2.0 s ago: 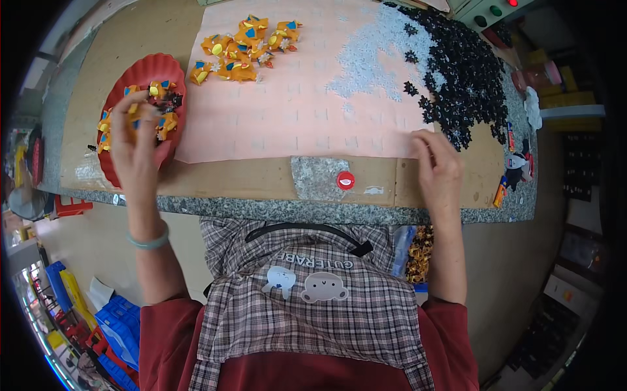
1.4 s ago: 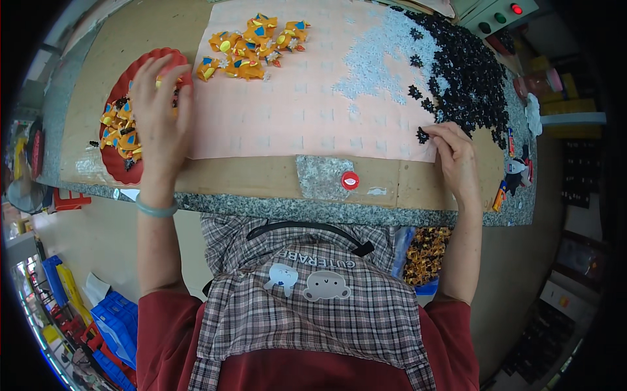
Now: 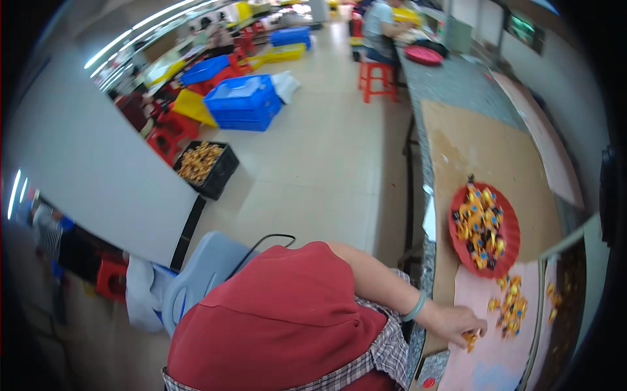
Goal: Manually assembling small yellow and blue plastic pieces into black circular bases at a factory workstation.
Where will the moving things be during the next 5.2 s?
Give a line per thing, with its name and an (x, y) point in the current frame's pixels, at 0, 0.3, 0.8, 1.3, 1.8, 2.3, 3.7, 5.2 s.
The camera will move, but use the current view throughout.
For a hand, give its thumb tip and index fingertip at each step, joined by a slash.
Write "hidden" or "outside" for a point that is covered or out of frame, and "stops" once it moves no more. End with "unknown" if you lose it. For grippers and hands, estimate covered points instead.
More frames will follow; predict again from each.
orange dragon figure: (470, 339) (450, 308) (437, 317) (422, 327) hidden hidden (431, 365) (431, 359)
black star-shaped base: hidden hidden hidden hidden hidden hidden outside (427, 387)
left hand: (462, 349)/(476, 335) (449, 323)/(456, 310) (432, 329)/(439, 326) (436, 333)/(432, 337) (439, 330)/(439, 331) (434, 343)/(431, 345) (444, 357)/(440, 369) (440, 353)/(437, 368)
right hand: outside outside/(470, 389) outside outside (484, 352)/(486, 350) (479, 347)/(483, 342) outside (425, 390)/(434, 385)

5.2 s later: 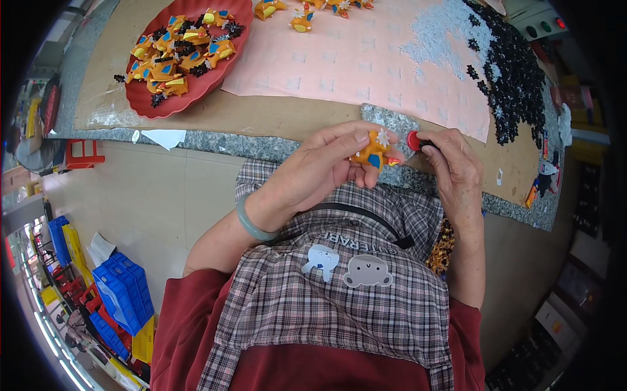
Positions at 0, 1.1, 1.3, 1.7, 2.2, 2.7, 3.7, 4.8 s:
orange dragon figure: (373, 152) (371, 153) (368, 165) (360, 166) (362, 154) (365, 151) (173, 50) hidden
black star-shaped base: (426, 145) (441, 160) (411, 174) (393, 180) (385, 182) (378, 183) (197, 41) hidden
left hand: (366, 136)/(396, 136) (383, 130)/(389, 145) (383, 131)/(383, 149) (392, 142)/(382, 165) (393, 144)/(377, 165) (390, 145)/(375, 162) (180, 46)/(178, 32) (138, 47)/(113, 54)
right hand: (430, 148)/(424, 134) (437, 161)/(432, 150) (406, 175)/(406, 165) (385, 183)/(387, 172) (377, 186)/(384, 172) (382, 187)/(379, 169) (502, 153)/(508, 146) (507, 153)/(508, 143)

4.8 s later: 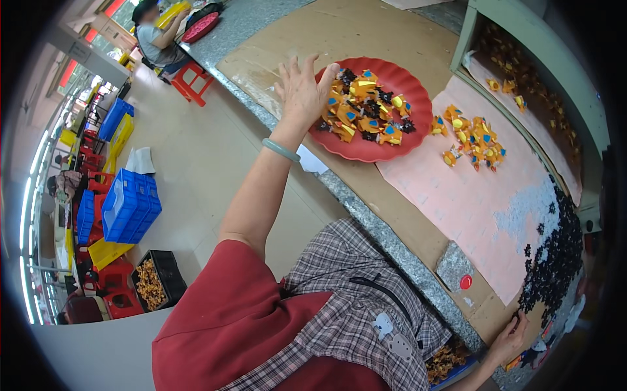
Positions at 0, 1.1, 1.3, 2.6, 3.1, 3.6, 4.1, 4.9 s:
orange dragon figure: (451, 156) (451, 156) (451, 156) (455, 164) (456, 198) (449, 233) (453, 256) (442, 275)
black star-shaped base: hidden (483, 305) (470, 304) (474, 294) (470, 286) (471, 286) (487, 292) (453, 292)
left hand: (333, 71)/(308, 54) (458, 282)/(468, 278) (464, 297)/(461, 305) (447, 166)/(457, 154) (456, 194)/(461, 185) (459, 224)/(467, 226) (465, 252)/(477, 253) (465, 265)/(456, 280)
right hand: (517, 319)/(522, 312) (489, 305)/(493, 302) (473, 305)/(477, 298) (475, 297)/(478, 289) (471, 291)/(474, 280) (472, 290)/(473, 281) (486, 295)/(486, 287) (446, 293)/(456, 286)

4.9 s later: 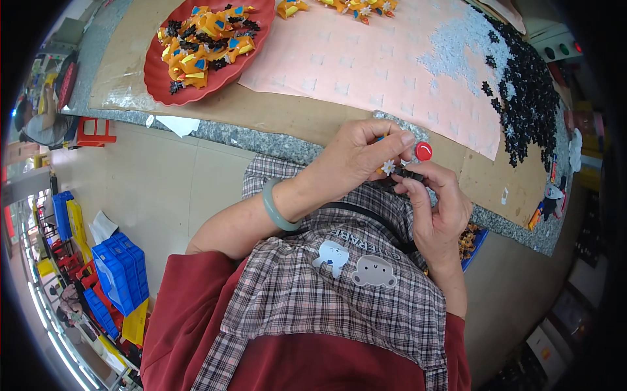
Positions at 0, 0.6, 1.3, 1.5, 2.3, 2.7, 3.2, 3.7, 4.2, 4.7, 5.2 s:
orange dragon figure: (383, 159) (382, 145) (373, 134) (370, 131) (238, 37) hidden hidden hidden hidden hidden hidden
black star-shaped base: (410, 174) (397, 178) (396, 172) (373, 129) (286, 51) hidden hidden hidden hidden hidden hidden
orange dragon figure: (290, 8) (290, 8) (290, 8) (290, 8) (290, 8) (290, 8) (296, 12) (313, 25) (369, 115) (407, 186) (409, 150)
black star-shaped base: hidden hidden hidden hidden hidden hidden (519, 160) (512, 159) (510, 172) (450, 169) (439, 164)
left hand: (407, 134)/(408, 157) (408, 143)/(398, 149) (410, 128)/(404, 146) (388, 98)/(391, 133) (262, 35)/(259, 31) (251, 39)/(249, 18) (291, 11)/(290, 2) (316, 33)/outside (389, 113)/(392, 88) (439, 167)/(436, 185) (420, 166)/(419, 153)
right hand: (403, 179)/(411, 165) (397, 186)/(402, 170) (397, 183)/(412, 170) (393, 181)/(411, 169) (406, 161)/(412, 137) (435, 166)/(437, 147) (472, 169)/(476, 160) (508, 165)/(518, 159) (512, 176)/(516, 165) (454, 179)/(455, 172) (435, 174)/(438, 156)

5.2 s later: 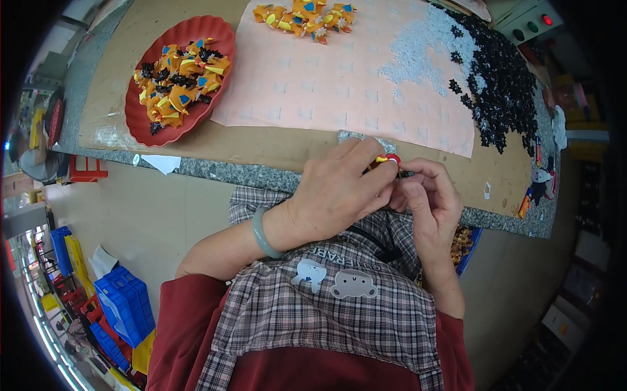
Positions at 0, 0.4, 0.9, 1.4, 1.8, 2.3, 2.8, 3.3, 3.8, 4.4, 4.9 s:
orange dragon figure: (377, 163) (368, 181) (354, 173) (352, 168) (353, 167) (357, 164) (357, 168) (356, 167) (360, 163) (277, 109) hidden
black star-shaped base: (404, 174) (401, 178) (417, 172) (407, 165) (412, 163) (419, 161) (389, 183) (378, 187) (369, 193) (326, 122) hidden
left hand: (388, 178)/(385, 166) (384, 186)/(383, 175) (357, 142)/(388, 142) (362, 158)/(382, 148) (366, 165)/(382, 152) (366, 154)/(383, 157) (374, 148)/(381, 161) (376, 154)/(380, 163) (374, 160)/(376, 164) (298, 107)/(302, 93) (187, 52)/(182, 28)
right hand: (405, 183)/(406, 165) (405, 182)/(406, 166) (420, 175)/(418, 165) (415, 166)/(412, 157) unknown

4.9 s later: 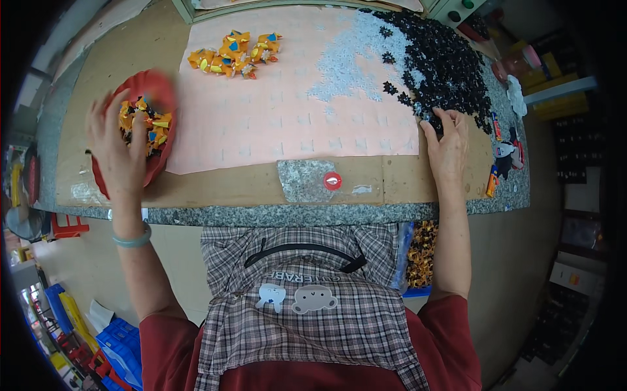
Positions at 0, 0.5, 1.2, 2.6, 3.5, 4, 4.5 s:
orange dragon figure: hidden hidden (245, 80) (263, 108) stops
orange dragon figure: hidden hidden hidden (293, 197) (285, 178) (281, 175) (279, 191)
black star-shaped base: hidden (424, 139) hidden (318, 172) (340, 171) (364, 177) (355, 181)
left hand: (134, 113)/(126, 91) (252, 79)/(253, 53) (240, 93)/(235, 87) (302, 184)/(309, 190) (281, 180)/(291, 155) (258, 160)/(283, 156) (258, 177)/(284, 160)
right hand: (436, 121)/(442, 111) (422, 141)/(424, 135) (397, 228)/(396, 234) (325, 178)/(316, 157) (345, 168)/(340, 153) (366, 178)/(363, 172) (360, 181)/(350, 174)

